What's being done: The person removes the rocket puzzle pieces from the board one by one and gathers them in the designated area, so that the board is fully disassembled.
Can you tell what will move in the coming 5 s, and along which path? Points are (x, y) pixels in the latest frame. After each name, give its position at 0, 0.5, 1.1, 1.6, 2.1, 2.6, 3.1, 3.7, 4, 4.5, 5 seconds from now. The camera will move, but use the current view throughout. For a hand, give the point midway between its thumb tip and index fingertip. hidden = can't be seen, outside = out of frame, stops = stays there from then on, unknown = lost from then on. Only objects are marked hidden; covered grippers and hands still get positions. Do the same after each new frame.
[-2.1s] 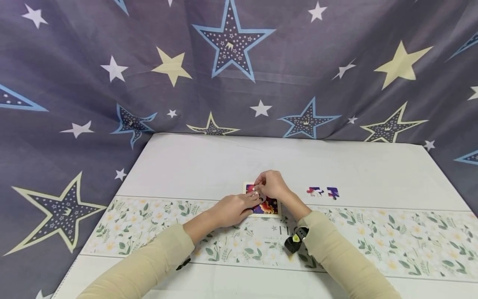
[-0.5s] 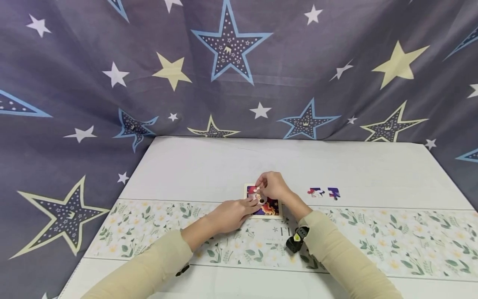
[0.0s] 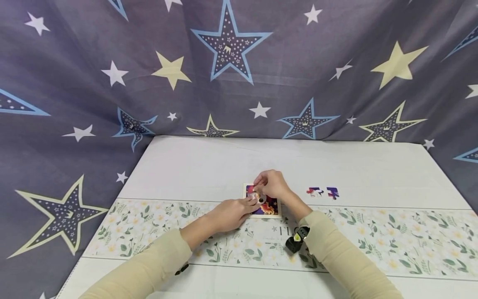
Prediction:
pink and purple corner puzzle piece: (250, 189) (250, 189) (249, 189) (249, 189) (249, 188) (258, 183) (274, 183) (289, 185) (293, 188) stops
right hand: (250, 187) (249, 187) (246, 186) (245, 186) (246, 186) (255, 181) (270, 180) (286, 181) (289, 183) (289, 184) (283, 183)

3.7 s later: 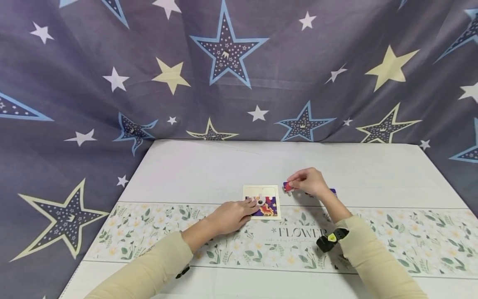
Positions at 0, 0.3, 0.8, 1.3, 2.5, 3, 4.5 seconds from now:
right hand: (284, 182) (287, 184) (288, 185) (282, 184) (265, 198) stops

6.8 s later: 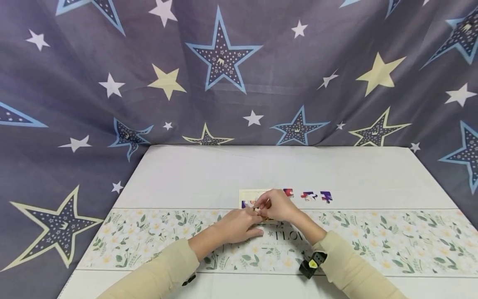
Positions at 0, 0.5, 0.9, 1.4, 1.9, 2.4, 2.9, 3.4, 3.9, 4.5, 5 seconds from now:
red and purple edge puzzle piece: hidden (264, 203) (264, 201) (265, 202) (279, 201) (304, 204) (324, 208) (328, 207) stops
right hand: (253, 209) (259, 199) (261, 196) (263, 197) (276, 197) (302, 199) (323, 204) (329, 205) (328, 202) (295, 194) (269, 195)

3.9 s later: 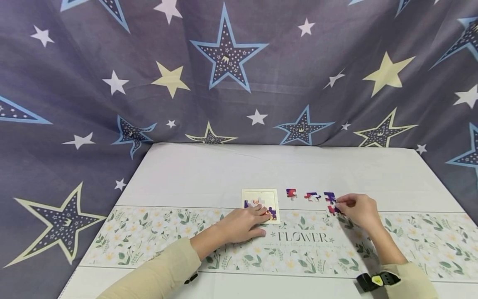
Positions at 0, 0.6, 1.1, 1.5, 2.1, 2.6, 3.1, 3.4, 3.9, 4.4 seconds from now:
right hand: (332, 203) (298, 195) (272, 195) (263, 202) (263, 204) (263, 204) (260, 200) (259, 199) (256, 199) (254, 198)

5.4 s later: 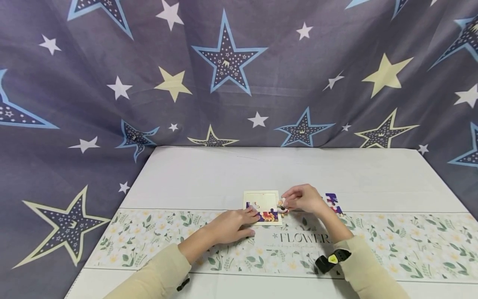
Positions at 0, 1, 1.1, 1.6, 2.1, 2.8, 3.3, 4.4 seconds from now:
white rocket-window puzzle piece: (282, 206) (311, 210) (312, 210) (317, 211) stops
right hand: (279, 200) (305, 204) (306, 205) (309, 206) (310, 207) (299, 200) (267, 203) (253, 207)

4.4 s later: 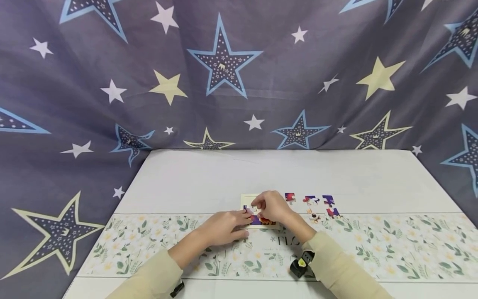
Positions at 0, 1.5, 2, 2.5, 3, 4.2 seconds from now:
purple and white edge puzzle piece: (248, 208) (247, 208) (247, 208) (256, 209) (273, 211) (292, 213)
right hand: (250, 210) (246, 206) (245, 204) (255, 205) (272, 208) (291, 208)

